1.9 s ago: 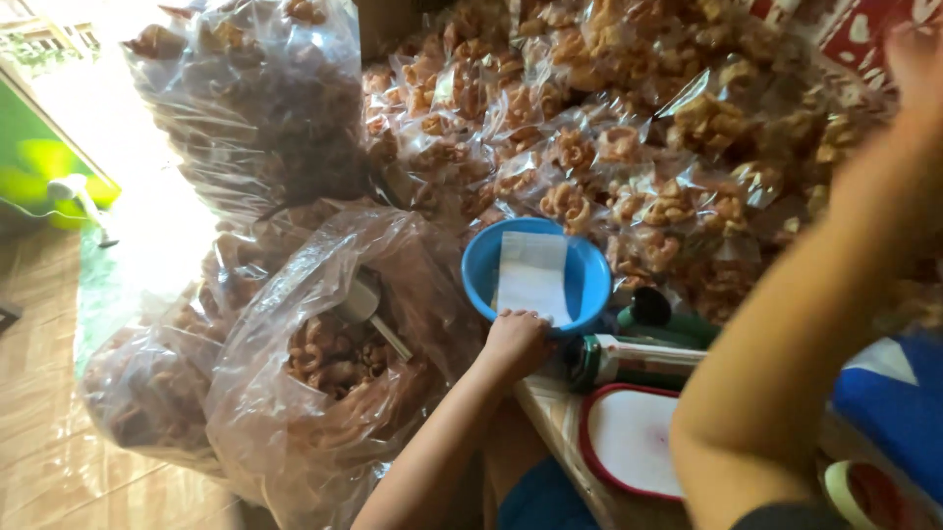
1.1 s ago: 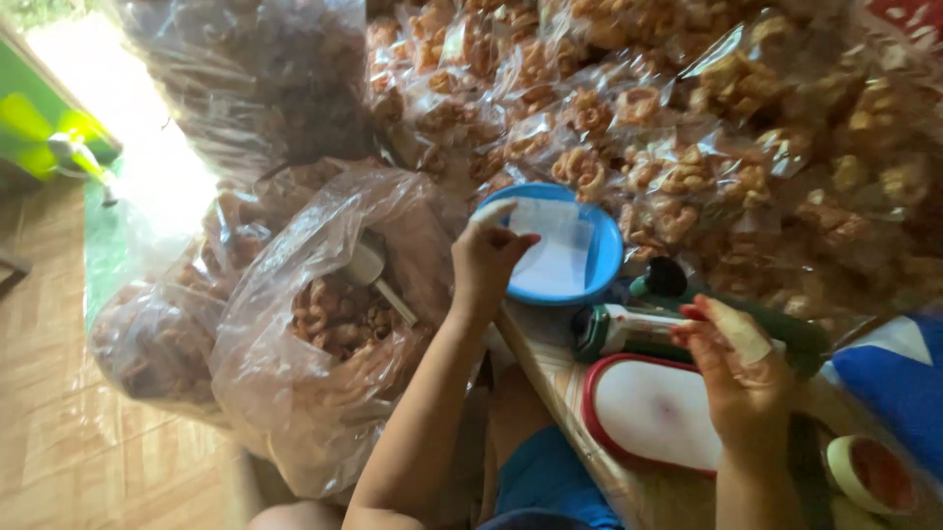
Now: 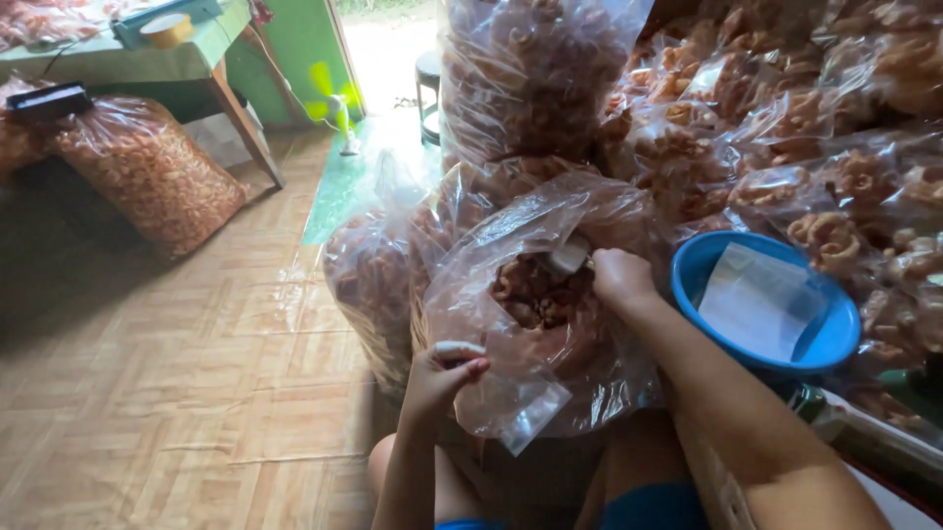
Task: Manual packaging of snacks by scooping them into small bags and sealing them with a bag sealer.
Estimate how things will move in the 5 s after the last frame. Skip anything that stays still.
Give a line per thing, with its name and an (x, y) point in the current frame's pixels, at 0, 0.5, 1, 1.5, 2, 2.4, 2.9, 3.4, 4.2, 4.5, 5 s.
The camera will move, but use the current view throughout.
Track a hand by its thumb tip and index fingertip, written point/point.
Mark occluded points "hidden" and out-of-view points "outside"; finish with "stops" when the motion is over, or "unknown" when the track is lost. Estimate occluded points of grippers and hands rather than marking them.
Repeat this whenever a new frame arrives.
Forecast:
metal scoop: (572, 256) (548, 266) (529, 289) (515, 302) (538, 271) (568, 257) (587, 255) (581, 251) (613, 241) (573, 271) (606, 288)
small clear plastic bag: (516, 400) (520, 428) (523, 417) (494, 406) (476, 327) (523, 294) (524, 288) (538, 276) (535, 272) (523, 265) (525, 259)
left hand: (492, 365)/(481, 355) (491, 403)/(494, 398) (450, 400)/(471, 388) (456, 406)/(464, 367) (462, 342)/(463, 294) (515, 274)/(515, 258) (530, 275)/(526, 255) (531, 278)/(536, 257) (527, 268)/(533, 255) (530, 264)/(536, 247) (537, 237)/(543, 216)
right hand: (604, 274)/(603, 274) (579, 282)/(576, 274) (556, 277)/(551, 278) (548, 317)/(532, 313) (577, 293)/(563, 276) (618, 284)/(600, 262) (637, 257)/(625, 251) (592, 235)/(590, 234) (641, 235)/(640, 240) (577, 278)/(580, 275) (528, 228)/(546, 228)

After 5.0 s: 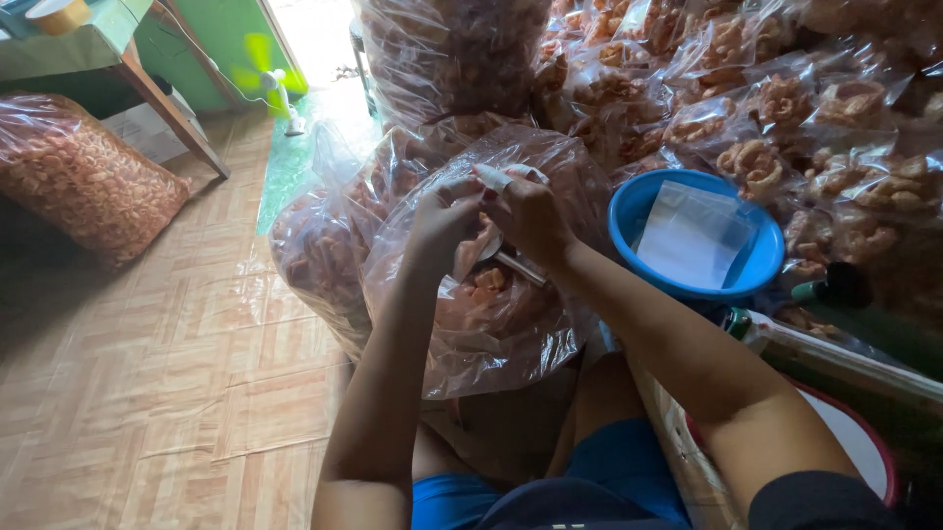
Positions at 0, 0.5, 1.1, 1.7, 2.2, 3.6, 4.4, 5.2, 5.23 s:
metal scoop: (498, 253) (498, 253) (498, 253) (498, 253) (472, 241) (485, 248) stops
small clear plastic bag: (474, 233) (482, 232) (471, 234) (463, 305) (430, 299) (833, 356) (841, 407) (769, 348) (759, 347)
left hand: (480, 209)/(485, 186) (486, 211)/(483, 154) (444, 229)/(494, 210) (467, 334)/(463, 283) (457, 325)/(425, 275) (807, 419)/(803, 312) (863, 388)/(884, 342) (692, 295)/(678, 262) (683, 293)/(671, 260)
right hand: (464, 200)/(486, 198) (486, 192)/(480, 112) (489, 205)/(475, 102) (483, 240)/(478, 204) (493, 271)/(496, 246) (836, 411)/(805, 373) (856, 388)/(912, 361) (776, 294)/(765, 274) (769, 288)/(747, 270)

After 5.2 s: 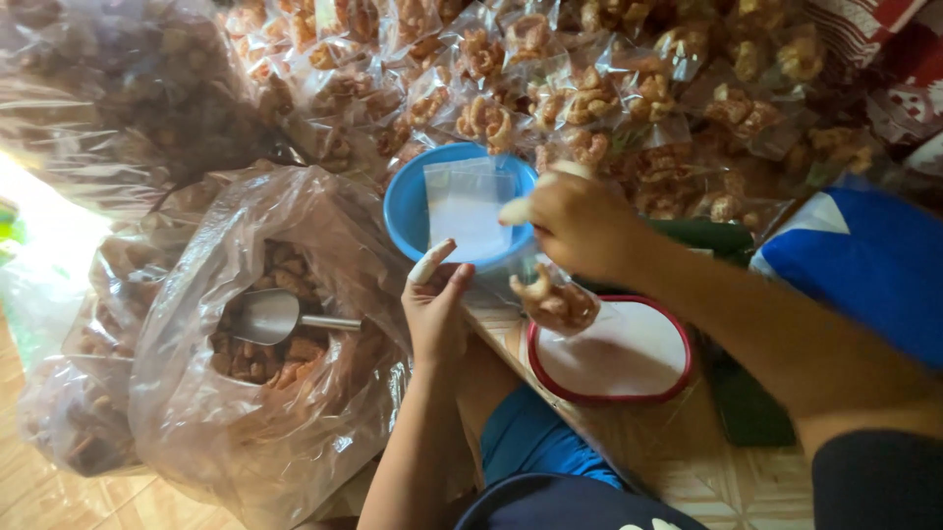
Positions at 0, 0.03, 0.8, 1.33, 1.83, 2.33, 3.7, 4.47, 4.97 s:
small clear plastic bag: (548, 283) (544, 284) (630, 310) (626, 301) (637, 295) (632, 289) hidden hidden hidden
green bag sealer: (666, 258) (666, 258) (666, 258) (666, 258) (643, 241) (653, 241) (608, 249) stops
left hand: (474, 265)/(451, 240) (468, 266)/(445, 241) (561, 240)/(579, 233) (578, 223)/(568, 210) (615, 178)/(581, 196) (611, 166)/(585, 192) (509, 256)/(493, 247) (501, 246)/(480, 216) (460, 218)/(466, 184)
right hand: (531, 233)/(515, 220) (527, 228)/(504, 221) (639, 240)/(607, 230) (621, 225)/(611, 214) (675, 215)/(681, 191) (632, 308)/(629, 257) unknown

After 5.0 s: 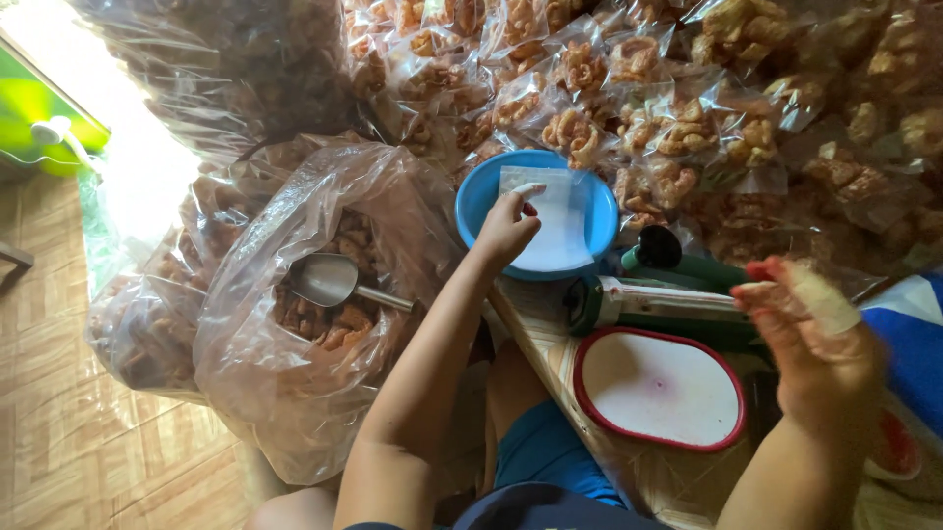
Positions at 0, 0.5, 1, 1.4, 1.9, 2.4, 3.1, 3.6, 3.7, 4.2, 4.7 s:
metal scoop: (334, 281) (334, 281) (330, 252) (345, 269) (329, 305) (342, 301) (303, 322) (304, 301) (310, 296) (328, 280) (329, 264)
small clear plastic bag: (542, 211) (414, 235) (285, 379) (336, 452) (350, 495) outside outside (303, 478) (290, 451) (279, 340) (361, 286)
left hand: (529, 221)/(541, 189) (380, 227)/(380, 207) (227, 385)/(213, 366) (281, 465)/(281, 443) (312, 512)/(321, 483) outside outside (231, 517)/(239, 497) (183, 486)/(211, 458) (245, 328)/(233, 287) (341, 258)/(337, 245)
right hand: (755, 314)/(770, 267) (436, 348)/(427, 319) (383, 263)/(383, 258) (373, 234)/(371, 236) (367, 273)/(365, 271) (402, 266)/(377, 273) (366, 315)/(352, 326) (391, 290)/(360, 274) (395, 283)/(372, 266) (416, 277)/(403, 255) (444, 242)/(440, 222)

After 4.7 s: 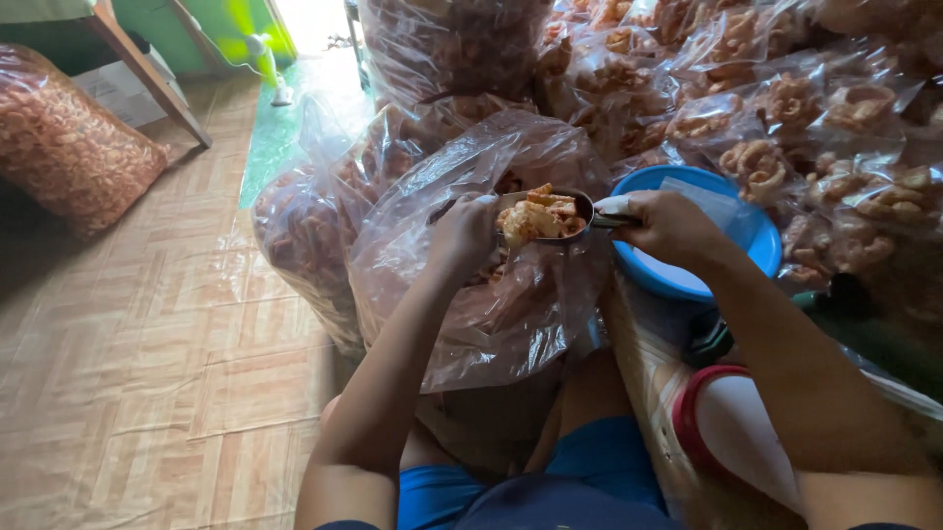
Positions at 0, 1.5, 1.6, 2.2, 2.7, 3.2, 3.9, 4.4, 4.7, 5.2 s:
metal scoop: (557, 216) (528, 190) (530, 192) (480, 219) stops
small clear plastic bag: (497, 258) (486, 243) (483, 238) (485, 249) (471, 232) (490, 242) (399, 253) (347, 303) (366, 299) (500, 268)
left hand: (498, 225)/(496, 213) (473, 237)/(480, 211) (463, 236)/(469, 209) (469, 238)/(466, 204) (458, 193)/(468, 157) (516, 233)/(505, 186) (435, 290)/(402, 234) (380, 341)/(347, 296) (401, 341)/(367, 284) (507, 323)/(488, 260)
right hand: (606, 239)/(606, 219) (580, 191)/(577, 189) (593, 210)/(581, 201) (502, 254)/(497, 224) (489, 220)/(484, 212) (489, 200)/(474, 125) (486, 226)/(489, 213) (446, 247)/(452, 237) (438, 253)/(445, 236) (593, 175)/(584, 118)

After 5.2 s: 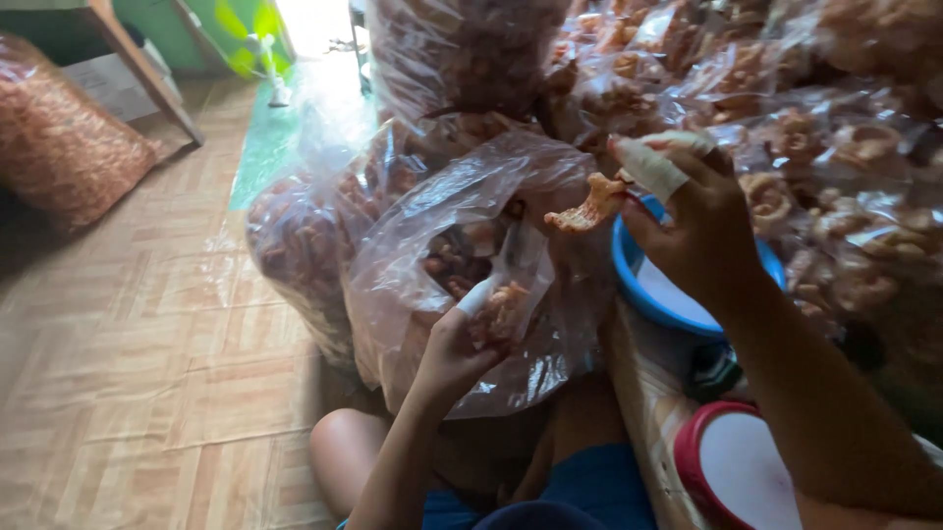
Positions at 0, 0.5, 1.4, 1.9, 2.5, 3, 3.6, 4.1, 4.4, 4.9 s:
small clear plastic bag: (508, 294) (589, 297) (558, 275) (484, 287) (816, 393) (880, 435) (877, 464) (799, 421) (728, 380) (781, 464)
curved pork rind piece: (586, 208) (648, 260) (618, 247) hidden hidden hidden hidden hidden hidden hidden
left hand: (514, 353)/(496, 285) (568, 344)/(577, 280) (542, 324)/(534, 266) (514, 346)/(499, 277) (840, 474)/(823, 369) (871, 427)/(884, 380) (885, 453)/(938, 421) (737, 343)/(737, 309) (677, 316)/(675, 284) (738, 360)/(760, 340)
right hand: (615, 207)/(611, 150) (654, 243)/(617, 186) (651, 231)/(660, 221) (557, 267)/(547, 238) (789, 431)/(781, 405) (891, 455)/(908, 426) (876, 450)/(939, 434) (840, 371)/(858, 351) (751, 311)/(726, 290) (838, 391)/(805, 364)

